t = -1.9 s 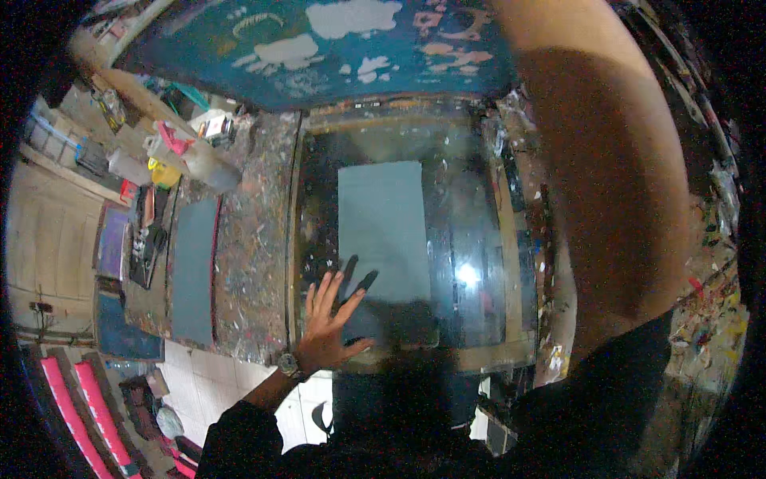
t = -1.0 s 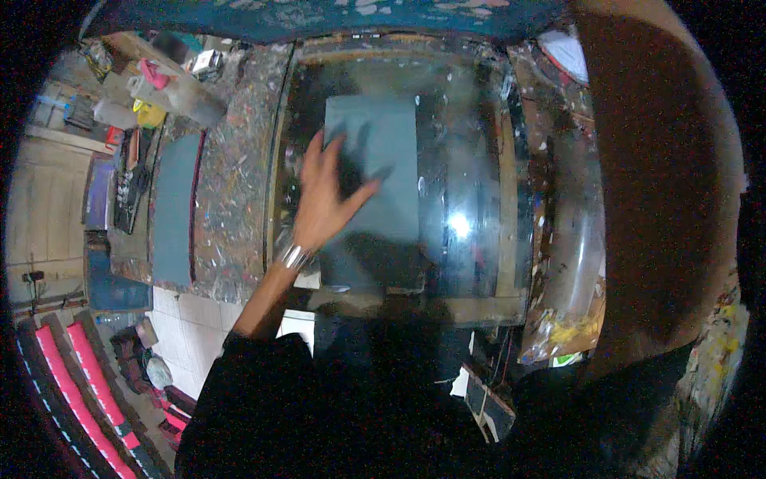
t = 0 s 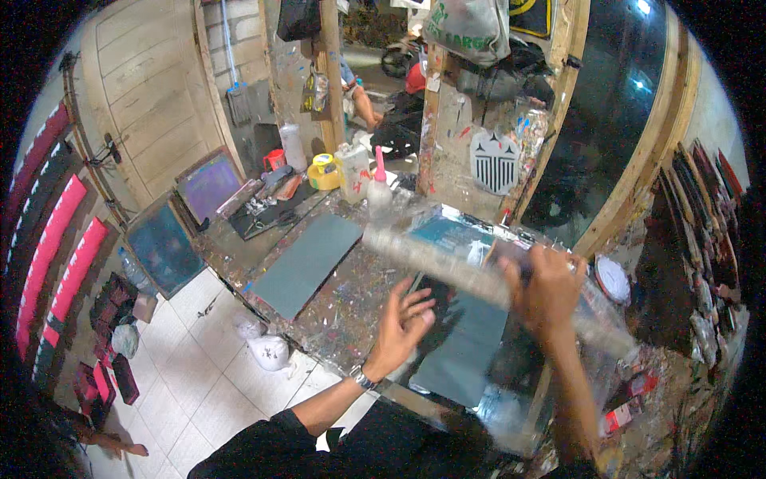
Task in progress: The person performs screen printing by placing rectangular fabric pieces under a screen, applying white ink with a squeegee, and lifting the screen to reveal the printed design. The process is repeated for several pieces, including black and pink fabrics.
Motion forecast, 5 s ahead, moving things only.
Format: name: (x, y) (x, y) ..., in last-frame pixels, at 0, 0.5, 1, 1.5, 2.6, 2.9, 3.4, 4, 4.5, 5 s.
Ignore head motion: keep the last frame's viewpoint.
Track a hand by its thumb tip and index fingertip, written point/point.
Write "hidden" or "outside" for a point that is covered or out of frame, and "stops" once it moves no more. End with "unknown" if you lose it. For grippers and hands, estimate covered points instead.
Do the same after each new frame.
wooden screen-printing frame with blue mesh: (479, 257) (481, 310) (469, 316) (500, 291) (523, 223) (528, 206) (566, 243) (479, 311) (469, 311) (499, 288)
wooden-handled squeegee: (515, 255) (469, 330) (466, 342) (498, 308) hidden hidden hidden (469, 354) (469, 338) (495, 319)
left hand: (435, 328)/(418, 299) (394, 355)/(388, 355) (384, 362)/(379, 364) (396, 311)/(392, 309) (397, 338)/(383, 294) (429, 397)/(435, 353) (437, 370)/(433, 322) (393, 359)/(387, 357) (387, 362)/(380, 362) (394, 315)/(392, 313)
right hand: (505, 265)/(533, 257) (462, 333)/(477, 324) (465, 351)/(472, 340) (482, 311)/(515, 306) unknown

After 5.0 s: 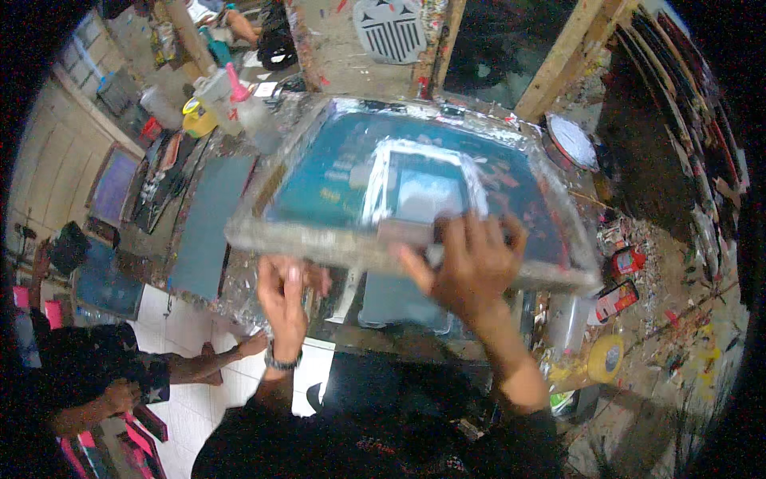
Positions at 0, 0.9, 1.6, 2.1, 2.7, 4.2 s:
wooden screen-printing frame with blue mesh: (416, 186) (408, 211) (400, 208) (405, 207) (401, 208) (420, 85)
wooden-handled squeegee: (421, 232) (404, 289) (404, 221) (417, 159) (408, 192) hidden
dark grey fabric piece: (401, 302) hidden hidden hidden hidden (217, 211)
left hand: (291, 265)/(292, 260) (307, 294)/(306, 298) (311, 295)/(310, 299) (311, 291)/(313, 301) (311, 292)/(314, 304) (173, 220)/(144, 214)
right hand: (401, 247)/(444, 226) (389, 312)/(405, 287) (411, 226)/(410, 218) (417, 177)/(423, 165) (412, 201)/(417, 187) outside

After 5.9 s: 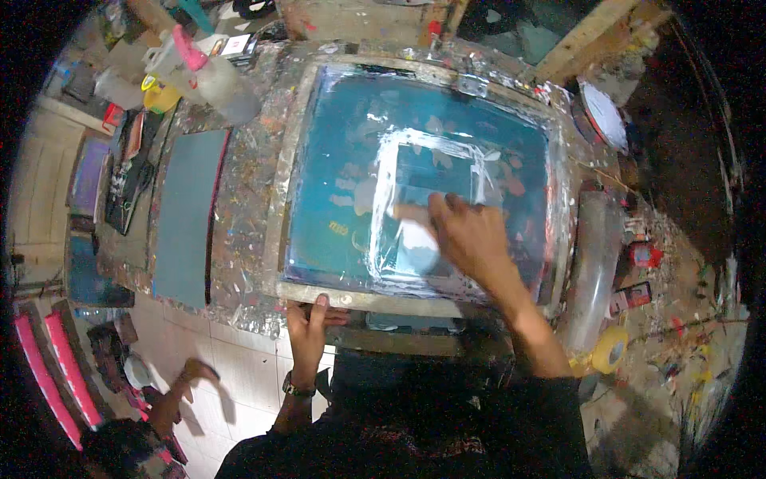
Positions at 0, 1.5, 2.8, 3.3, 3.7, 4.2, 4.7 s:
wooden screen-printing frame with blue mesh: (421, 186) (506, 47) (437, 185) (418, 175) (421, 172) (433, 173) (442, 181)
wooden-handled squeegee: (426, 216) hidden (424, 264) (426, 206) (421, 132) (445, 127) (433, 266)
left hand: (322, 292)/(319, 291) (156, 248)/(125, 242) (319, 288)/(320, 284) (324, 286)/(323, 288) (324, 288)/(327, 291) (320, 285)/(318, 286) (313, 282)/(317, 287)

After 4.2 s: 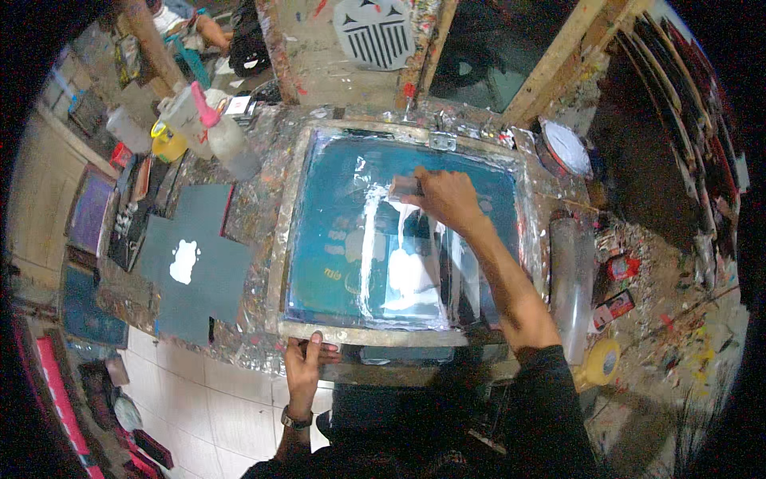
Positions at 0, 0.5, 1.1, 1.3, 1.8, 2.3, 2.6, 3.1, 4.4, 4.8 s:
wooden screen-printing frame with blue mesh: (409, 230) (417, 236) (429, 118) (427, 102) (406, 79) (457, 105) (457, 125) (403, 233) (388, 233) (406, 238)
wooden-handled squeegee: (416, 188) (414, 310) (497, 66) (513, 9) outside (484, 29) (481, 67) (415, 295) (430, 280) (421, 305)
dark grey fabric piece: (410, 275) (410, 275) (410, 275) (398, 273) (111, 261) (132, 243) (132, 243) (132, 243) hidden hidden
left hand: (315, 333)/(314, 336) (309, 330)/(313, 335) (374, 210)/(364, 181) (346, 217)/(341, 210) (131, 285)/(117, 295) (391, 356)/(398, 319) (394, 355)/(395, 317) (323, 331)/(318, 329) (342, 332)/(340, 327) (316, 333)/(313, 332)
right hand: (408, 208)/(419, 190) (402, 320)/(418, 301) (447, 83)/(508, 75) (484, 5)/(530, 7) (531, 15)/outside outside (434, 89)/(496, 71) (407, 312)/(421, 290) (421, 279)/(422, 258) (401, 319)/(431, 295)

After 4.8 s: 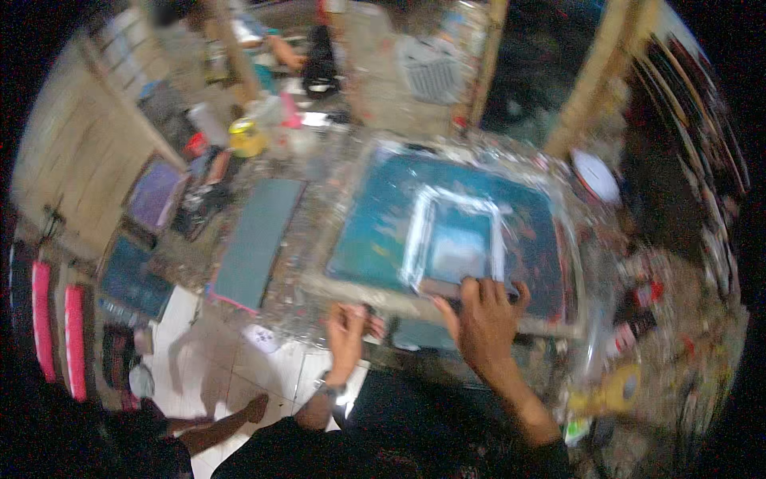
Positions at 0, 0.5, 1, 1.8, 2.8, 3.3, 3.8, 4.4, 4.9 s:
wooden screen-printing frame with blue mesh: (452, 234) (498, 136) (492, 129) (464, 240) (451, 236) (451, 246) stops
wooden-handled squeegee: (457, 290) (497, 75) (486, 171) (461, 280) (465, 240) (430, 301) (465, 232) (465, 272) (448, 271)
dark grey fabric piece: (450, 275) (450, 275) (256, 231) (250, 232) stops
left hand: (362, 308)/(358, 308) (426, 222)/(427, 199) (256, 251)/(227, 232) (379, 298)/(380, 293) (374, 317)/(372, 321) (373, 316)/(370, 320) (373, 310)/(375, 319) (372, 312)/(372, 318) (369, 321)/(370, 326)
right hand: (439, 301)/(467, 281) (465, 74)/(517, 68) (487, 10)/(535, 28) (444, 285)/(469, 262) (459, 253)/(467, 229) (413, 310)/(440, 289) (450, 254)/(468, 234) (453, 284)/(461, 265) (447, 271)/(455, 258)

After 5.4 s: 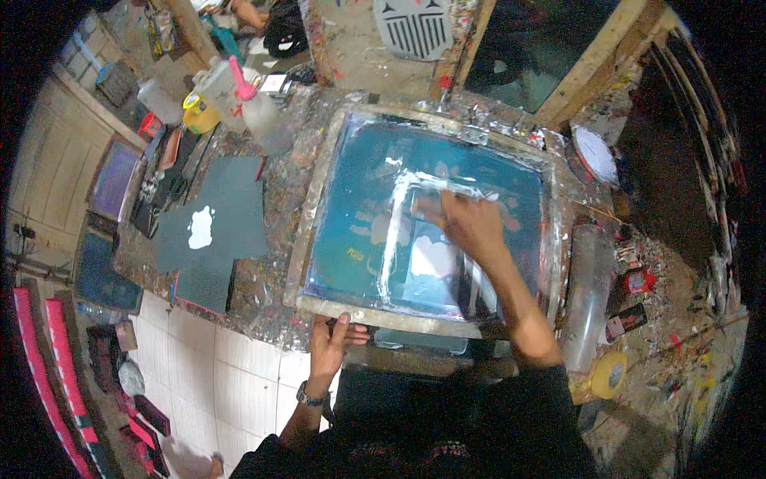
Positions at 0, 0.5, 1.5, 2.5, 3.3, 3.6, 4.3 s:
wooden screen-printing frame with blue mesh: (431, 218) (428, 224) (436, 57) hidden (441, 225) (430, 223) (421, 215)
wooden-handled squeegee: (438, 207) (432, 290) hidden hidden (435, 275) (437, 304) (428, 273)
dark grey fabric piece: hidden hidden (368, 293) (184, 246) (184, 246) (184, 246) hidden
left hand: (341, 315)/(339, 315) (327, 313)/(326, 313) (310, 281)/(306, 279) (403, 342)/(413, 301) (335, 295)/(336, 290) (346, 310)/(344, 313) (342, 317)/(339, 317)
right hand: (427, 219)/(443, 202) (415, 304)/(446, 283) outside unknown

